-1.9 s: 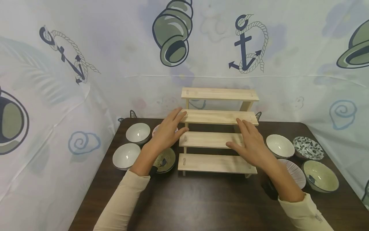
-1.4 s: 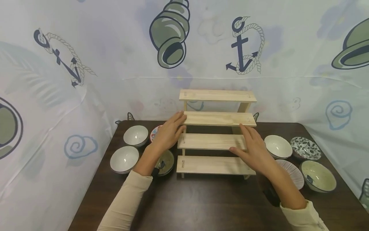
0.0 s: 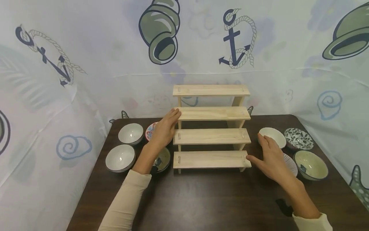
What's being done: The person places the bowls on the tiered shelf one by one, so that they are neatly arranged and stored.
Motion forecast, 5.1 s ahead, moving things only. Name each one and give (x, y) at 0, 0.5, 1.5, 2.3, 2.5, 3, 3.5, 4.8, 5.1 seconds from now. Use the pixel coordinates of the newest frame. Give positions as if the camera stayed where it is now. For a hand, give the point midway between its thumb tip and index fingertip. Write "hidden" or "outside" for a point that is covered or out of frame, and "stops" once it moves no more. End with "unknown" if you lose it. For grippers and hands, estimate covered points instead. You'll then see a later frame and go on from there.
purple striped bowl: (284, 166) (284, 166) (284, 166) (276, 165) (276, 165) (274, 156) (270, 147) (250, 133) (241, 126)
right hand: (248, 145) (257, 152) (268, 159) (268, 161) (268, 161) (268, 153) (265, 144) (241, 129) (232, 123)

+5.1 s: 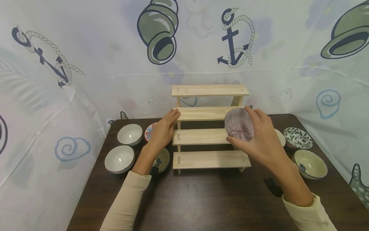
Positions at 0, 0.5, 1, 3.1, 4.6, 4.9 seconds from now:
purple striped bowl: (240, 125) (227, 117) (216, 113) (193, 95) (186, 82) (185, 81)
right hand: (231, 122) (219, 113) (208, 110) (186, 93) (177, 80) (177, 78)

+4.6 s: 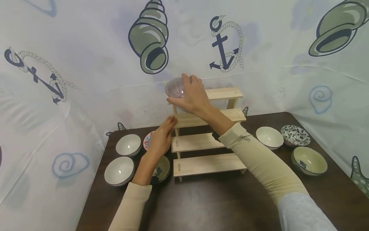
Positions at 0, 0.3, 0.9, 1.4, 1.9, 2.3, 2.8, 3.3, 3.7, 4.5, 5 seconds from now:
right hand: (170, 88) (170, 85) (172, 83) (171, 84) (175, 87) (181, 92) (187, 104) (196, 112) (205, 116) (229, 119) (242, 124)

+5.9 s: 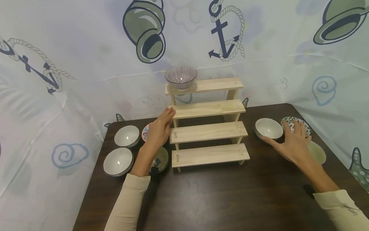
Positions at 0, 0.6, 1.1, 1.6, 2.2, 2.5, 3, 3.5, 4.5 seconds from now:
green bowl with blue motif: (309, 154) (309, 154) (309, 154) (309, 154) (307, 151) (307, 150) (302, 142) (298, 137) (287, 130)
right hand: (269, 128) (289, 136) (295, 141) (298, 144) (301, 147) (299, 147) (294, 142) (287, 139) (278, 126)

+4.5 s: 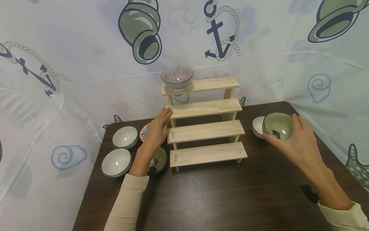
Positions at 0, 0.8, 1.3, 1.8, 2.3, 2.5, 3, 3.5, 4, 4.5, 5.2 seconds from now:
green bowl with blue motif: (280, 128) (264, 118) (254, 113) (248, 106) (242, 100) (239, 99) (230, 95) (227, 89) (221, 85) (216, 81) (215, 76)
right hand: (274, 124) (257, 115) (248, 110) (241, 103) (234, 98) (231, 97) (223, 93) (220, 87) (214, 83) (210, 79) (208, 74)

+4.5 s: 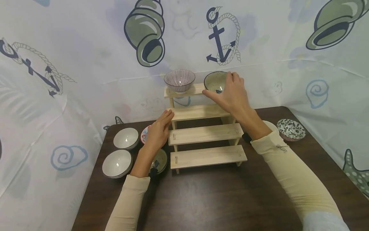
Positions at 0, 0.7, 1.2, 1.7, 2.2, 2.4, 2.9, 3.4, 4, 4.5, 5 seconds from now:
green bowl with blue motif: (218, 84) (217, 79) (215, 76) (213, 76) (213, 76) stops
right hand: (212, 82) (210, 77) (208, 71) (207, 71) (206, 70) (210, 70) unknown

